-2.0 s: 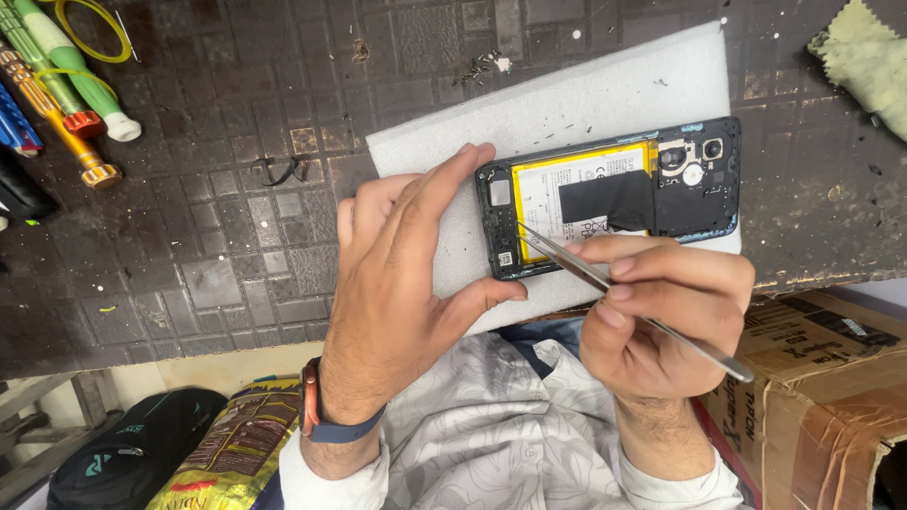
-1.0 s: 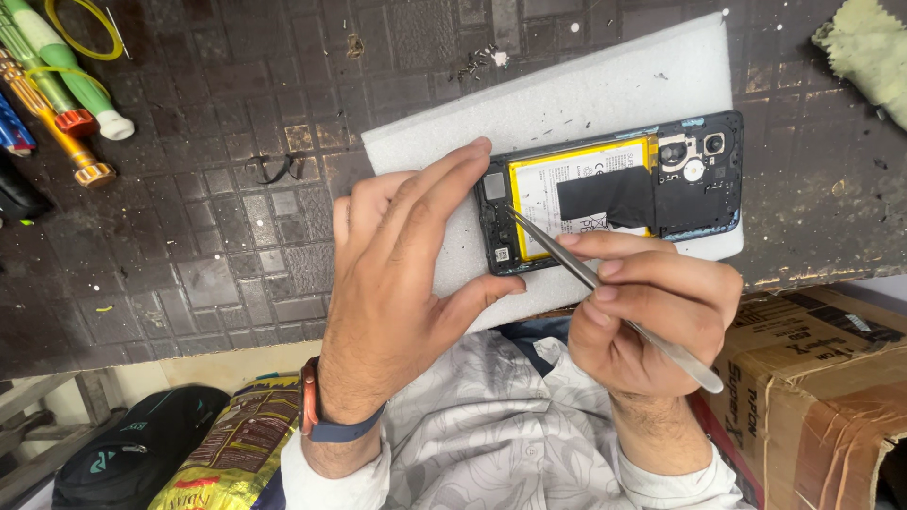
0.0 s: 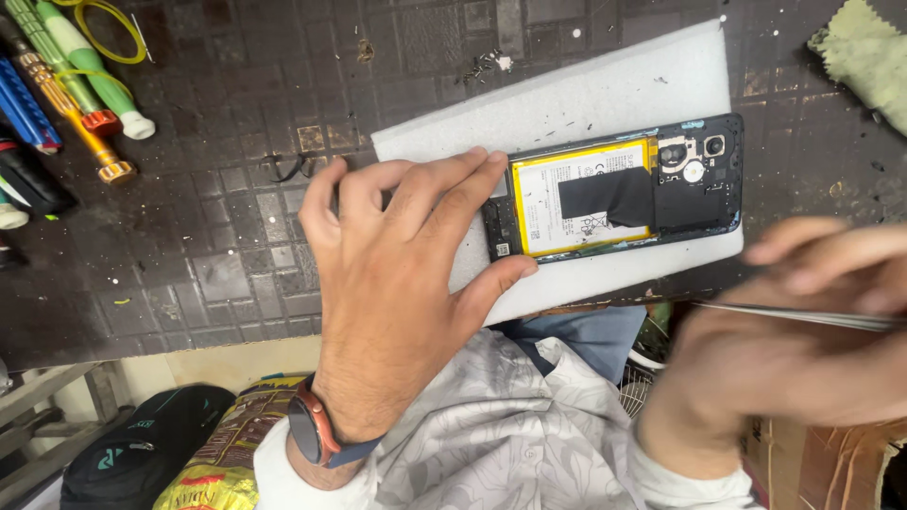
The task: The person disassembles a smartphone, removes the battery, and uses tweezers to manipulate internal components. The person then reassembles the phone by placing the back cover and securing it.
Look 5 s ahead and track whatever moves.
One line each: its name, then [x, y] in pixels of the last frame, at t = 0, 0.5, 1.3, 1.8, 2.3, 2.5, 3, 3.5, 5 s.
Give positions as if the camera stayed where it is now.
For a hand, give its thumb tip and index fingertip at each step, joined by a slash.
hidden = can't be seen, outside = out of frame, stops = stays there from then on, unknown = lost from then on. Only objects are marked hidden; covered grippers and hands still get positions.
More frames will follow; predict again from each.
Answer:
opened smartphone: [611, 191] [606, 179] [585, 193] [594, 177] [613, 161] [619, 158] [643, 154] [668, 149] [600, 260]
metal tweezers: [808, 316] [845, 114] stops
left hand: [533, 268]/[494, 154] [533, 264]/[497, 145] [515, 275]/[539, 169] [514, 235]/[548, 183] [532, 208]/[562, 175] [518, 204]/[561, 167] [537, 198]/[564, 167] [578, 261]/[549, 148] [543, 283]/[541, 247]
right hand: [846, 269]/[869, 236] [835, 129]/[900, 56] [558, 276]/[576, 145] [578, 241]/[609, 178] [618, 175]/[624, 195] [615, 180]/[634, 192] [650, 184]/[681, 183] [662, 183]/[660, 188] [662, 288]/[723, 248]

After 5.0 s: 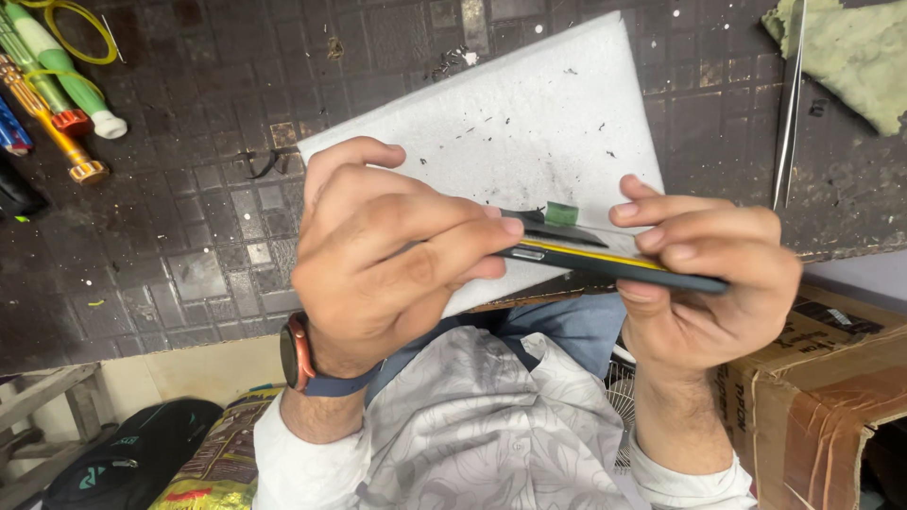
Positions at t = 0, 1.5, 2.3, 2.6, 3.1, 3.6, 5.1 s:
opened smartphone: [567, 249] [571, 218] [566, 221] [554, 218] [548, 216] [554, 224] [558, 197]
white foam sheet: [496, 159] [496, 159] [496, 159] [496, 159] [496, 159] [503, 163] [527, 149]
left hand: [512, 273]/[507, 237] [521, 229]/[515, 201] [530, 237]/[517, 204] [606, 246]/[632, 214] [630, 246]/[634, 229] [415, 253]/[343, 191] [463, 239]/[401, 158]
right hand: [628, 276]/[686, 236] [672, 236]/[680, 217] [682, 245]/[695, 223] [672, 249]/[697, 226] [669, 233]/[688, 222] [682, 246]/[703, 230] [686, 203]/[723, 192]

